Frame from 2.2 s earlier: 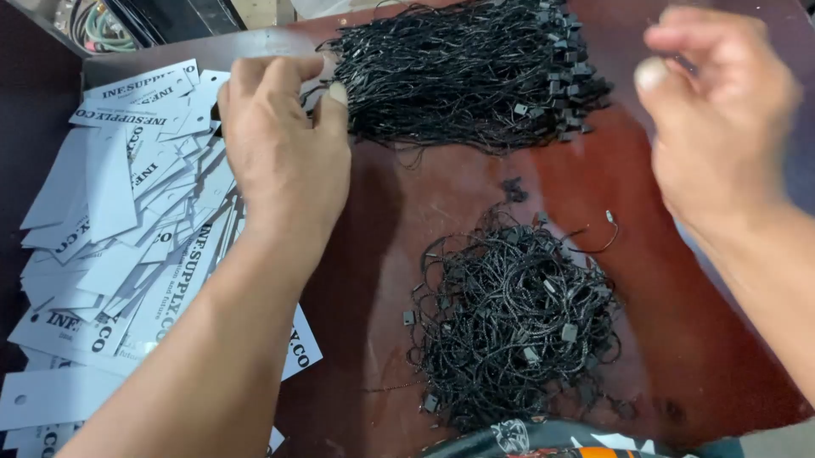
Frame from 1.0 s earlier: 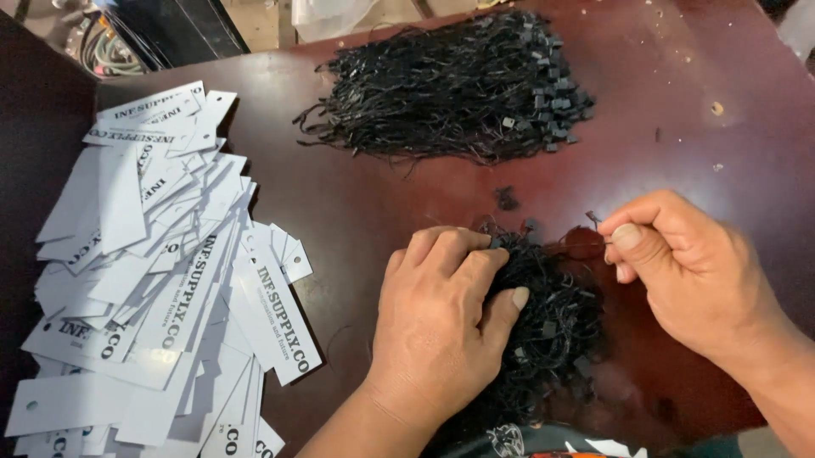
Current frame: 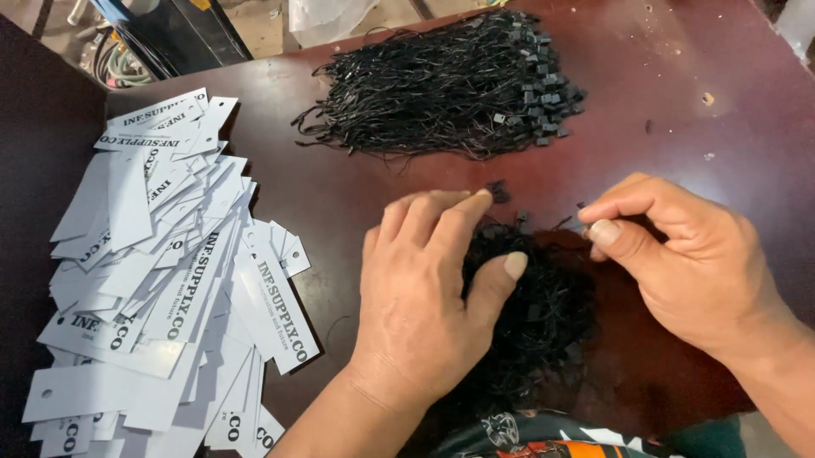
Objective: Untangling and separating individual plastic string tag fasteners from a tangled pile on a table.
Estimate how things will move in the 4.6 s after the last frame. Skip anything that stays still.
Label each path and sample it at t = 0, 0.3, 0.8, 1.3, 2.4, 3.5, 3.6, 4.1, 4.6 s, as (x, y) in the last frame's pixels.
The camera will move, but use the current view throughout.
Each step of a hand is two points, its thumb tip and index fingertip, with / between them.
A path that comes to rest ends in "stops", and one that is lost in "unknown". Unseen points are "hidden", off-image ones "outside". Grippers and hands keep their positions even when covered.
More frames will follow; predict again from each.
black string tag fastener: (558, 228) (536, 242) (550, 226) (531, 256) (519, 242) (521, 229) (517, 238) (531, 227) (541, 222)
left hand: (515, 258)/(488, 199) (556, 256)/(555, 232) (527, 261)/(521, 270) (521, 260)/(518, 265) (505, 248)/(500, 256) (491, 239)/(486, 243) (501, 242)/(490, 246) stops
right hand: (598, 227)/(588, 221) (549, 233)/(546, 230) (593, 207)/(597, 213) (532, 273)/(522, 250) (543, 236)/(531, 236) (565, 211)/(558, 217) (527, 243)/(528, 245) (569, 204)/(564, 209) (598, 187)/(588, 199)

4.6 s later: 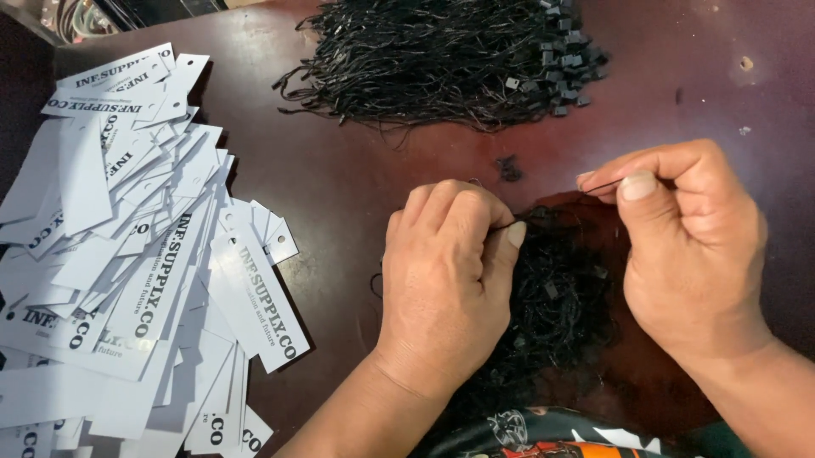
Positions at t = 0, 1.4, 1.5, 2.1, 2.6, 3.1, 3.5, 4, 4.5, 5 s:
black string tag fastener: (558, 204) (575, 204) (568, 205) (588, 179) (574, 189) (565, 153) (576, 177) (577, 177) (601, 174) (596, 190)
left hand: (513, 230)/(497, 236) (524, 232)/(513, 237) (525, 231)/(511, 236) (494, 220)/(499, 227) (468, 216)/(487, 196) (483, 212)/(495, 196) (482, 207)/(487, 212) (479, 222)/(492, 234) (505, 248)/(499, 249) (505, 248)/(501, 250)
right hand: (629, 165)/(614, 178) (607, 180)/(594, 166) (595, 186)/(589, 191) (673, 135)/(659, 141) (626, 160)/(630, 156) (600, 178)/(612, 161) (604, 177)/(611, 166) (647, 155)/(651, 149) (669, 149)/(676, 145) (691, 135)/(699, 125)

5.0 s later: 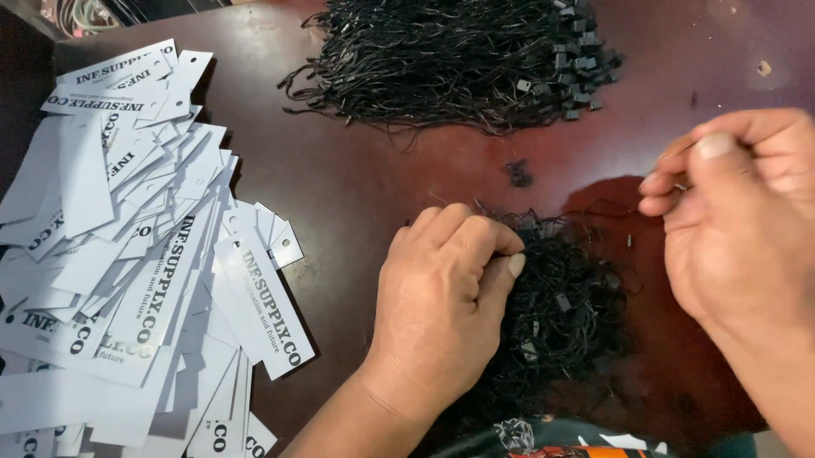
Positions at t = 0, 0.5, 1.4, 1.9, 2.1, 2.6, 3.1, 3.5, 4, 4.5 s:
black string tag fastener: (605, 197) (609, 182) (599, 176) (586, 180) (565, 163) (601, 182) (586, 168) (590, 173) (585, 160) (605, 182)
tangled clump of black fasteners: (537, 318) (537, 318) (523, 319) (513, 313) (502, 319) (507, 324) (513, 320) (530, 324) stops
left hand: (512, 257)/(508, 259) (487, 243)/(482, 251) (479, 215)/(471, 250) (490, 215)/(489, 240) (450, 182)/(459, 207) (507, 234)/(510, 247) (483, 226)/(483, 240) (502, 228)/(512, 246) (495, 231)/(507, 249) (493, 256)/(502, 257)
right hand: (704, 144)/(713, 133) (717, 133)/(722, 127) (714, 135)/(726, 124) (651, 152)/(656, 151) (674, 144)/(675, 138) (705, 143)/(706, 133) (684, 143)/(691, 138) (681, 146)/(690, 140) stops

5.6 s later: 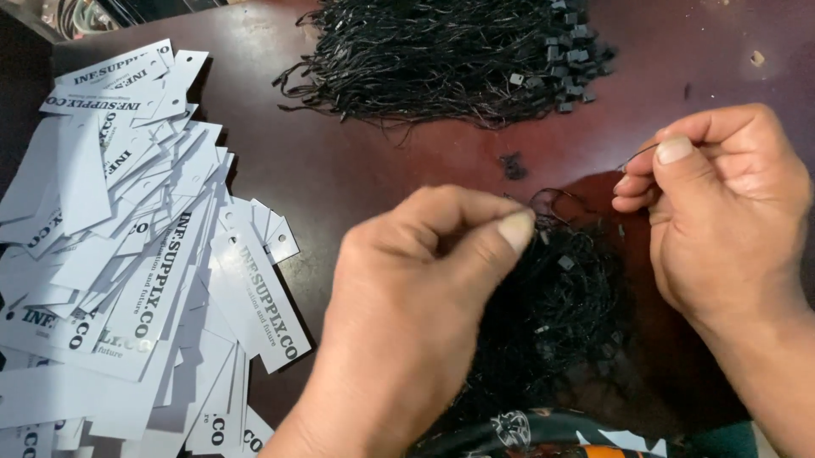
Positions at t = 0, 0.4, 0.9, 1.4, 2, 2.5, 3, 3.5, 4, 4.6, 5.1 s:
black string tag fastener: (605, 178) (566, 159) (571, 187) (534, 161) (479, 112) (468, 53) hidden hidden hidden hidden hidden
small knotted black fastener: (512, 165) (512, 165) (512, 165) (512, 165) (512, 165) (512, 165) (512, 165) (513, 169) (542, 188) (654, 149) (656, 158)
left hand: (528, 224)/(530, 224) (475, 195)/(497, 207) (450, 250)/(453, 270) (393, 173)/(405, 205) (325, 103)/(316, 151) (330, 58)/(322, 83) (308, 69)/(295, 30) (534, 275)/(515, 247) (530, 274)/(515, 255) (523, 269)/(499, 266) (515, 261)/(493, 264)
right hand: (665, 136)/(672, 136) (664, 136)/(674, 135) (679, 133)/(689, 130) (677, 134)/(687, 129) (623, 106)/(643, 91) unknown

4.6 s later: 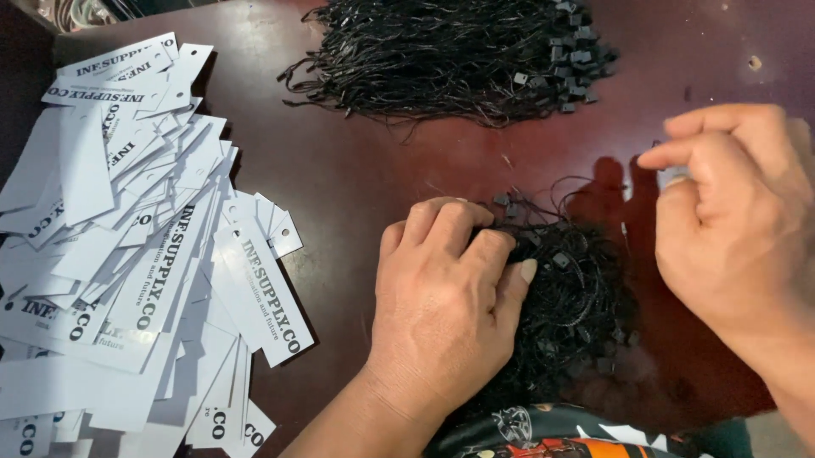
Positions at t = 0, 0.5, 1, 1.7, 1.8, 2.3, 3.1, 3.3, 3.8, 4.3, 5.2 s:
black string tag fastener: hidden hidden hidden (603, 246) (609, 254) (607, 257) (613, 226) (619, 225) (633, 210) (645, 223) (553, 199)
tangled clump of black fasteners: (545, 312) (545, 312) (545, 312) (545, 312) (545, 312) (545, 312) (542, 310) (544, 307) (578, 287) (584, 305) (531, 309)
left hand: (528, 263)/(503, 260) (519, 255)/(497, 259) (518, 256)/(494, 262) (516, 255)/(493, 266) (517, 253)/(492, 262) (515, 251)/(488, 265) (514, 246)/(497, 216) (519, 239)/(487, 177) (567, 236)/(573, 242) (647, 258)/(610, 181) (485, 190)/(508, 216)
right hand: (703, 173)/(655, 168) (606, 227)/(587, 216) (628, 212)/(626, 198) (622, 249)/(615, 228) (623, 246)/(625, 246) (628, 254)/(631, 252) (603, 191)/(605, 183) (611, 185)/(612, 184) (610, 167)/(617, 167) (637, 166)/(636, 149) (630, 188)/(618, 191)

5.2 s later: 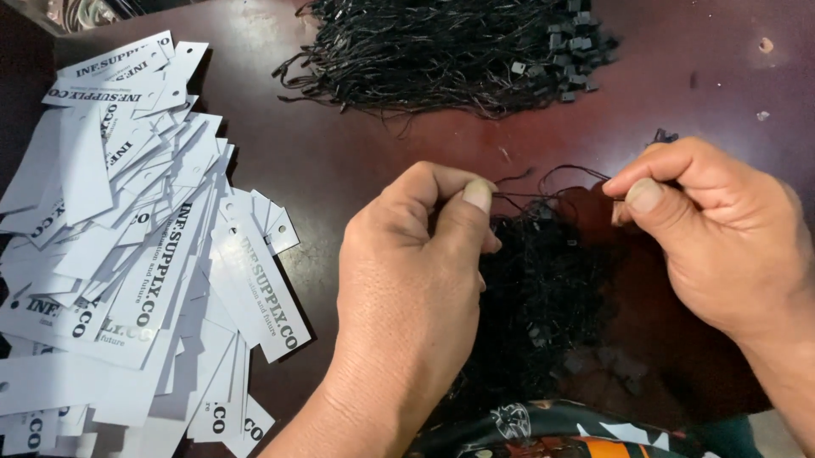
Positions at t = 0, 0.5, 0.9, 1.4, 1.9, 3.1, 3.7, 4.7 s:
black string tag fastener: (548, 195) (499, 203) (518, 202) (557, 208) (601, 214) hidden (576, 189) (590, 185)
tangled clump of black fasteners: (525, 305) (502, 307) stops
left hand: (477, 186)/(500, 213) (399, 188)/(424, 208) (397, 185)/(423, 193) (644, 244)/(681, 156) (582, 201)/(569, 232) (586, 219)/(576, 226) (541, 189)/(533, 229) (484, 186)/(507, 179)
right hand: (628, 182)/(616, 185) (588, 221)/(580, 217) (634, 191)/(626, 190) (624, 216)/(652, 203) (602, 240)/(609, 196) (577, 228)/(570, 224) (594, 191)/(604, 167) (641, 161)/(631, 163)

